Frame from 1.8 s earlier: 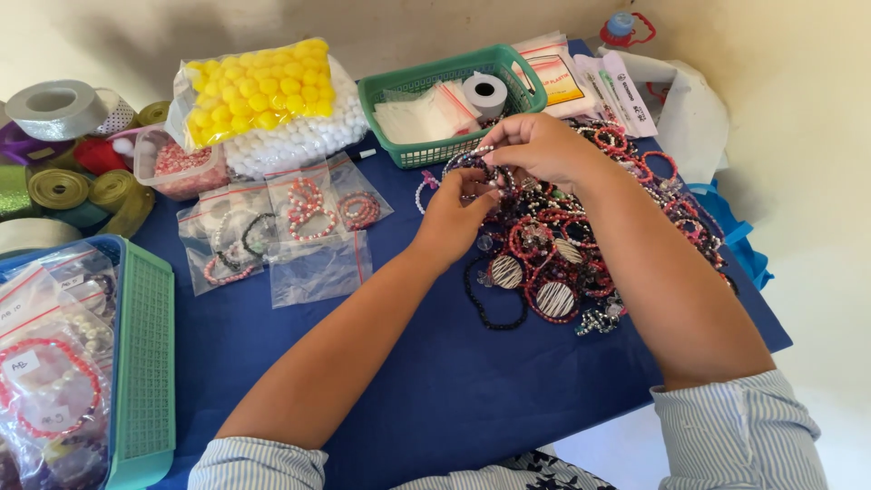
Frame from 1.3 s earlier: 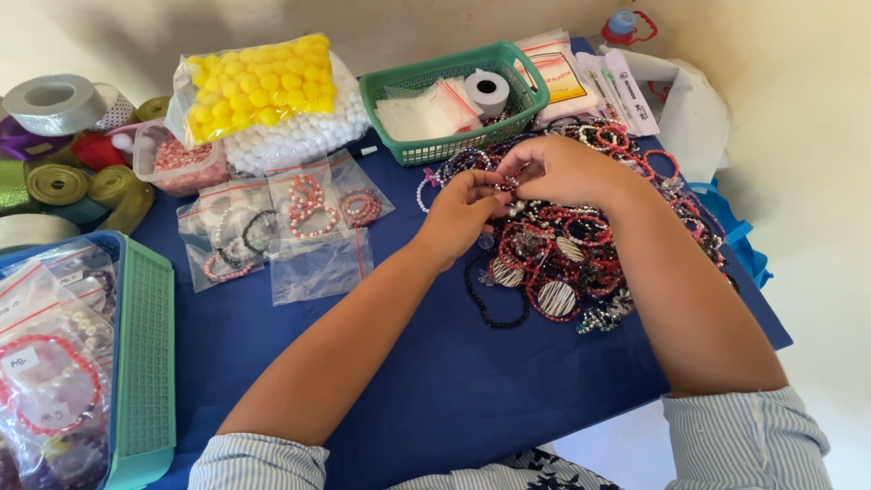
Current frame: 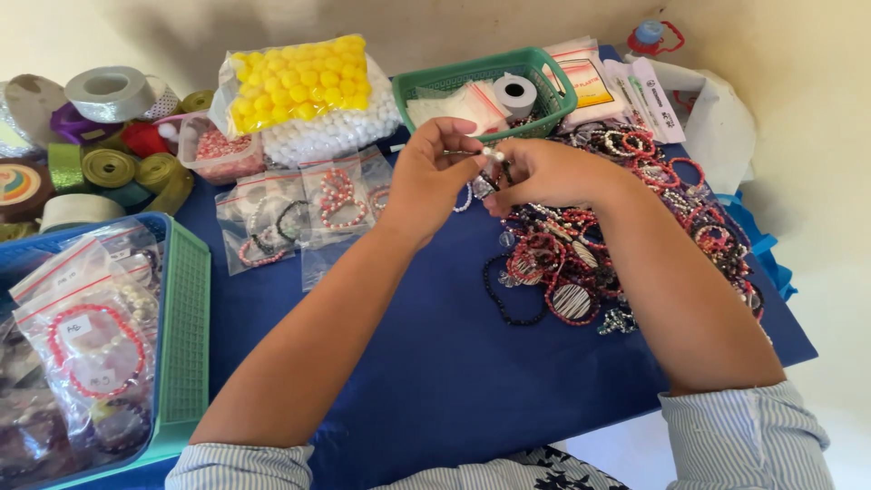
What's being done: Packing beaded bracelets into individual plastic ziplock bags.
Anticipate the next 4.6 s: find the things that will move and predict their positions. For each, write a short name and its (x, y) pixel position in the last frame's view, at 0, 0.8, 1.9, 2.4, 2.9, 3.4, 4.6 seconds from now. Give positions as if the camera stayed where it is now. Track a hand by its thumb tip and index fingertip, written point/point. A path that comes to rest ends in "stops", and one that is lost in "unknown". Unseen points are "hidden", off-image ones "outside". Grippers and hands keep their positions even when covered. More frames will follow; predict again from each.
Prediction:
dark beaded strand with clear crystal pendant: (493, 163) (419, 172) (489, 226) (491, 221) (494, 216) (462, 198) (386, 238)
red bead necklace with zebra-striped discs: (566, 286) (547, 287) (549, 292) (549, 292) (549, 292) (517, 281) (449, 289)
left hand: (481, 160)/(473, 131) (417, 209)/(396, 158) (486, 254)/(488, 230) (482, 243)/(483, 231) (477, 224)/(481, 212) (451, 197)/(449, 189) (380, 255)/(377, 218)
right hand: (490, 207)/(485, 184) (433, 173)/(433, 184) (502, 245)/(503, 236) (503, 253)/(501, 238) (498, 242)/(510, 232) (472, 219)/(476, 214) (410, 242)/(401, 229)

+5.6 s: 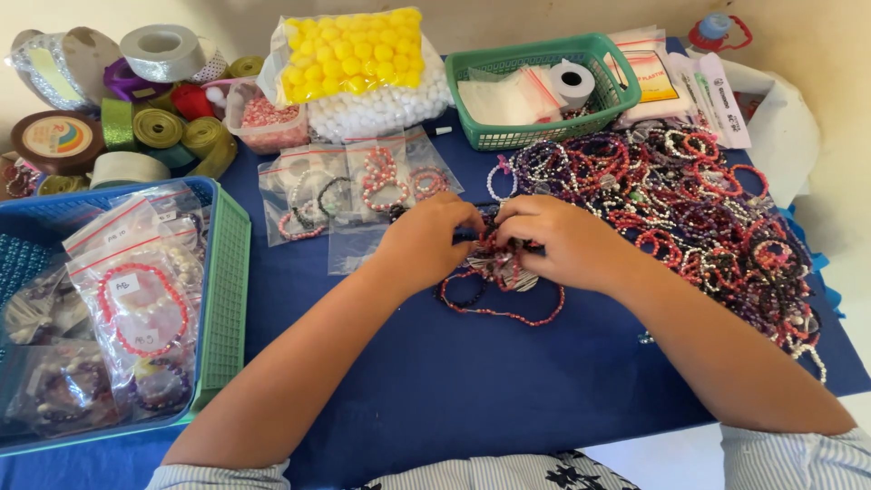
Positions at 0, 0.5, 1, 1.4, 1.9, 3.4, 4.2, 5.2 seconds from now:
bunch of red beaded bracelets: hidden (504, 236) (504, 236) (504, 236) (504, 236) (504, 236) (453, 261) (507, 211)
left hand: (471, 245)/(475, 229) (471, 239)/(475, 225) (465, 219)/(472, 201) (463, 192)/(468, 169) (430, 181)/(433, 155) (465, 221)/(438, 205) (455, 210)/(457, 208) (459, 197)/(457, 200)
right hand: (521, 260)/(502, 248) (576, 222)/(563, 213) (564, 194)/(553, 190) (478, 224)/(479, 208) (496, 209)/(488, 199) (438, 173)/(439, 174) (469, 265)/(468, 236) (533, 188)/(530, 174)

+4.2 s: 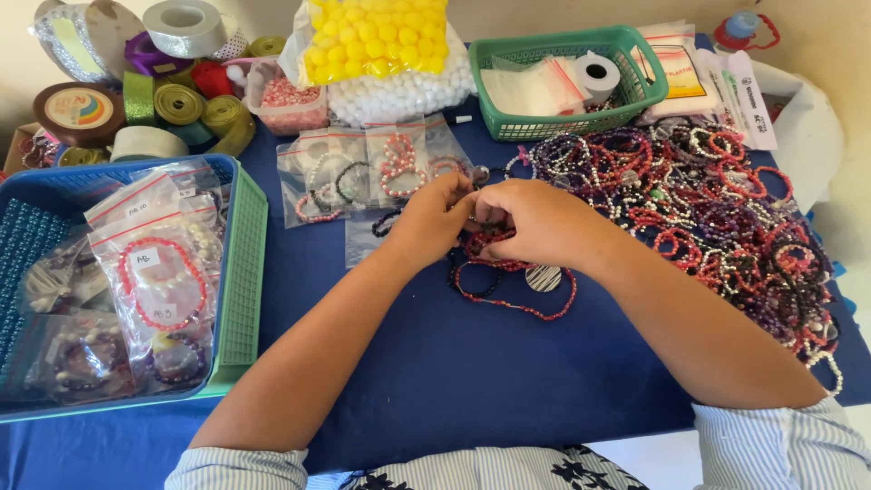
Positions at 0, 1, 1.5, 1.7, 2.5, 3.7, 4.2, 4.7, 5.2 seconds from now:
dark beaded strand with clear crystal pendant: (388, 223) (388, 223) (430, 224) (443, 224) (439, 222) (408, 227) (408, 227) (408, 227) (432, 223)
red bead necklace with zebra-striped discs: (524, 275) (523, 270) (522, 273) (522, 273) (522, 273) (543, 278) (592, 283) (589, 302) (591, 331)
black beaded bracelet: (474, 280) (474, 280) (474, 280) (474, 280) (474, 280) (501, 280) (537, 284) (576, 288) hidden
bunch of red beaded bracelets: (487, 242) (536, 198) (569, 189) (570, 203) hidden hidden hidden hidden hidden
dark beaded bracelet with round shiny charm: (479, 177) (476, 182) (467, 182) (456, 178) (444, 177) stops
left hand: (474, 200)/(476, 198) (479, 186)/(477, 190) (457, 187)/(456, 185) (445, 183)/(440, 184) (443, 237)/(440, 215) (497, 284)/(489, 260) (565, 278)/(556, 257) (479, 248)/(483, 242) (433, 246)/(414, 233)
right hand: (488, 254)/(488, 225) (554, 179)/(553, 165) (589, 166)/(583, 153) (574, 188)/(565, 174) (469, 215)/(471, 205) (511, 236)/(495, 226) (574, 232)/(557, 229) (537, 261)/(519, 249) (553, 312)/(549, 309)

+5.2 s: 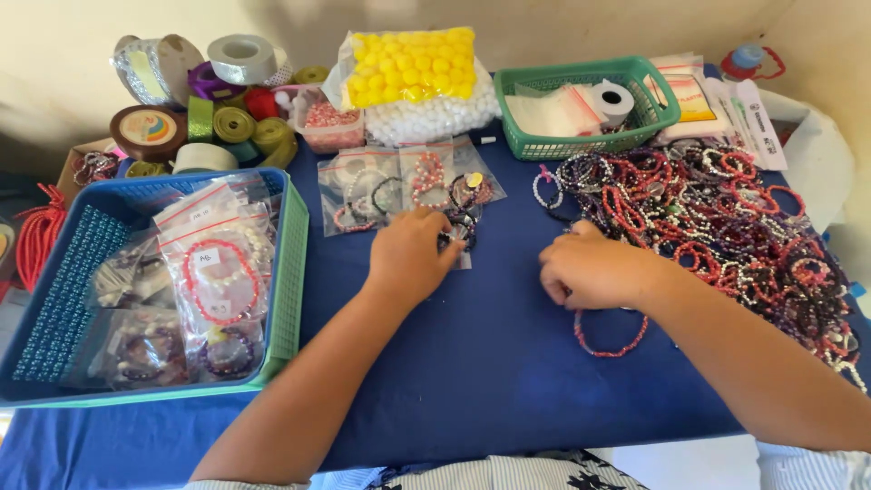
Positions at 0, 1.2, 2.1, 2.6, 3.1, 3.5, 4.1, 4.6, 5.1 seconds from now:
dark beaded strand with clear crystal pendant: (459, 227) (464, 218) (439, 208) (433, 207) (432, 206) (432, 207) (452, 221) (462, 226) (468, 227)
red bead necklace with zebra-striped discs: (610, 324) (600, 228) stops
dark beaded bracelet with pink charm: hidden (475, 219) (472, 224) (471, 224) (472, 225) (470, 223) (485, 205) (519, 214) hidden
left hand: (461, 246)/(444, 234) (476, 218)/(463, 202) (473, 228)/(468, 232) (466, 222)/(468, 228) (464, 221)/(469, 228) (464, 220)/(467, 228) (465, 220)/(457, 213) (451, 232)/(450, 202) (453, 235)/(456, 217)
right hand: (572, 310)/(569, 307) (478, 228)/(478, 224) (482, 224)/(471, 223) (473, 233)/(467, 222) (483, 219)/(469, 221) (478, 228)/(467, 220) (499, 199)/(489, 197) (540, 195)/(536, 207) (486, 238)/(486, 204)

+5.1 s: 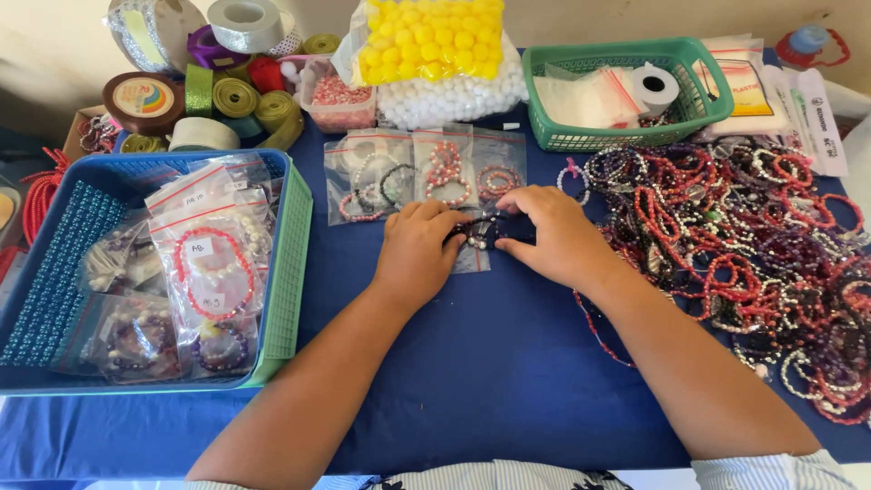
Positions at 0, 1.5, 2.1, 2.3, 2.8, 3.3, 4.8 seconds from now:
dark beaded strand with clear crystal pendant: (479, 230) (467, 215) (464, 236) (464, 211) (472, 229) (463, 224) (511, 221)
left hand: (462, 239)/(467, 221) (450, 208)/(462, 193) (454, 204)/(456, 181) (454, 206)/(447, 178) (480, 239)/(478, 230) (469, 224)/(462, 223) (477, 271)/(453, 246)
right hand: (498, 246)/(500, 208) (540, 200)/(536, 194) (486, 253)/(481, 231) (491, 239)/(488, 227) (492, 228)/(495, 238) (508, 216)/(497, 209) (557, 181)/(556, 169)

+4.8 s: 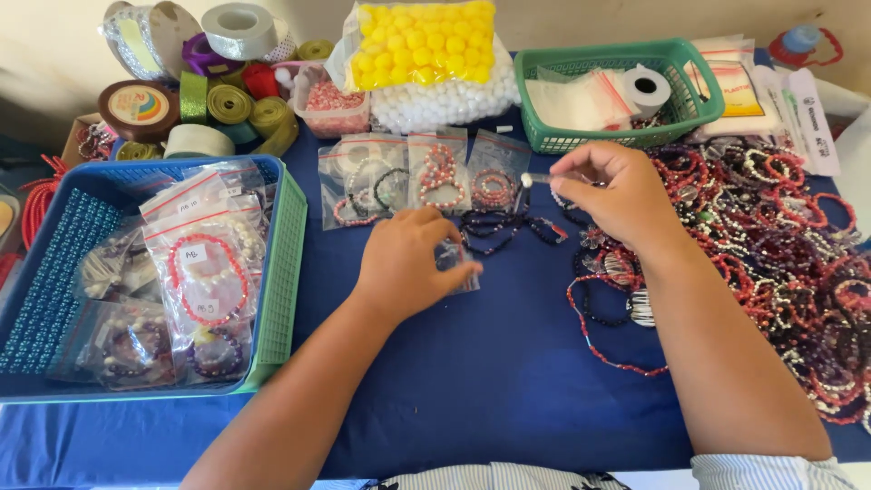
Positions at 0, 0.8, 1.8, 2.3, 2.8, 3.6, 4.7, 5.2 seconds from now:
dark beaded strand with clear crystal pendant: (510, 222) (502, 242) (500, 244) (500, 242) (505, 252) stops
empty clear ziplock bag: (456, 261) (453, 245) (471, 243) (468, 243) (458, 237) stops
small dark bracelet with pale charm: hidden hidden hidden hidden (564, 203) (530, 208) (467, 220) (461, 226)
left hand: (476, 272)/(453, 247) (472, 282)/(451, 218) (497, 273)/(477, 204) (484, 267)/(475, 208) (478, 257)/(463, 198) (471, 250)/(444, 190) (476, 256)/(449, 194) (478, 258)/(454, 198)
right hand: (556, 182)/(555, 170) (526, 245)/(532, 238) (488, 239)/(480, 231) (483, 251)/(483, 226) (551, 214)/(552, 198) (550, 222)/(549, 211) (477, 213)/(480, 209) (463, 218)/(464, 212)

